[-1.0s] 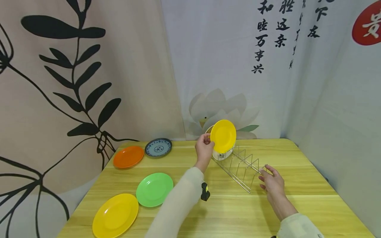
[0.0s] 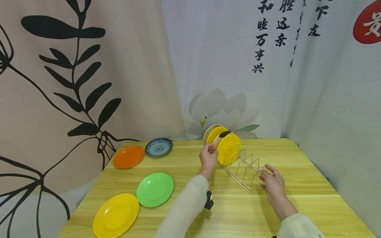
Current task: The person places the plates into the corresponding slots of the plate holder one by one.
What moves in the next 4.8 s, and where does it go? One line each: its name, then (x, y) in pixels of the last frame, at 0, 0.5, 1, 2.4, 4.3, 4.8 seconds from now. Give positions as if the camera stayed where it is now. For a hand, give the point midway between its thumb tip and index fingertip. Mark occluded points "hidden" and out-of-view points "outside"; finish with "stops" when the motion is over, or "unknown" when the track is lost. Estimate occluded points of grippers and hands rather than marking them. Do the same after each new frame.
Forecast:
yellow plate: (116, 216) (116, 216) (116, 216) (116, 216) (114, 213) (115, 195)
left hand: (213, 148) (209, 146) (191, 139) (129, 165) (104, 200) (101, 186)

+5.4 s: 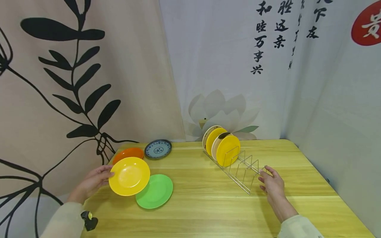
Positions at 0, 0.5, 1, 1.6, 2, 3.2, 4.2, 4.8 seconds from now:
yellow plate: (129, 176) (138, 165) (147, 157) (160, 149) (173, 145) (211, 136) (228, 142) (234, 155)
left hand: (112, 170) (121, 161) (129, 155) (144, 149) (157, 146) (195, 138) (214, 145) (220, 152)

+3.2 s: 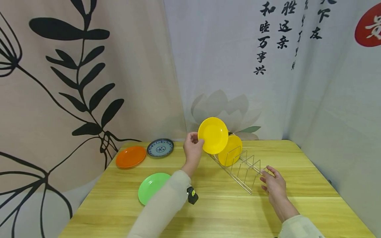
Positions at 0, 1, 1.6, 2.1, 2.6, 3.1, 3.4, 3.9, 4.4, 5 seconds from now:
yellow plate: (213, 136) (231, 142) (236, 155) stops
left hand: (198, 137) (217, 144) (222, 152) (221, 152) (213, 147) (200, 145) (191, 145) (178, 148) (159, 153) (143, 162)

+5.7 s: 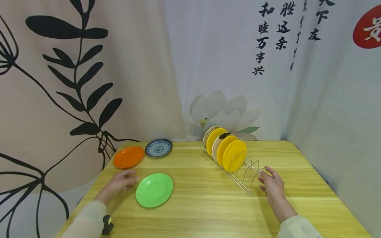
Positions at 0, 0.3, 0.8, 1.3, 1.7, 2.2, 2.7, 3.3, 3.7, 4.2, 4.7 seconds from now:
green plate: (154, 190) (154, 190) (154, 191) (154, 191) (154, 190) (152, 186) (155, 176) (161, 166) (165, 162) (173, 157) (179, 151)
left hand: (134, 175) (135, 180) (137, 183) (138, 184) (138, 183) (139, 178) (140, 170) (145, 163) (149, 159) (155, 154) (161, 150)

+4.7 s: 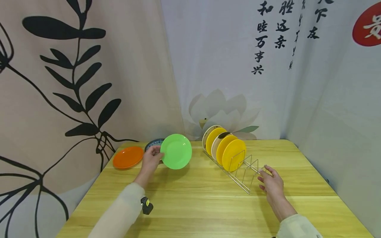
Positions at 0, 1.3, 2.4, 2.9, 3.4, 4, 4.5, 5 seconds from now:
green plate: (176, 151) (203, 138) (232, 142) (236, 148) (239, 156) (241, 160) stops
left hand: (160, 150) (187, 139) (217, 143) (221, 149) (226, 157) (221, 156) (202, 146) (169, 142)

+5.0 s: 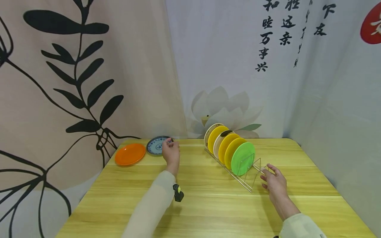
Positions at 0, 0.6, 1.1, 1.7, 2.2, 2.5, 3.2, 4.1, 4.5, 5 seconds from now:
orange plate: (130, 155) (130, 155) (130, 155) (130, 153) (131, 153) (131, 154) (128, 153) (150, 141) (165, 137) (184, 134)
left hand: (171, 140) (138, 148) (119, 161) (121, 162) (122, 165) (122, 166) (114, 160) (135, 145) (149, 139) (167, 136)

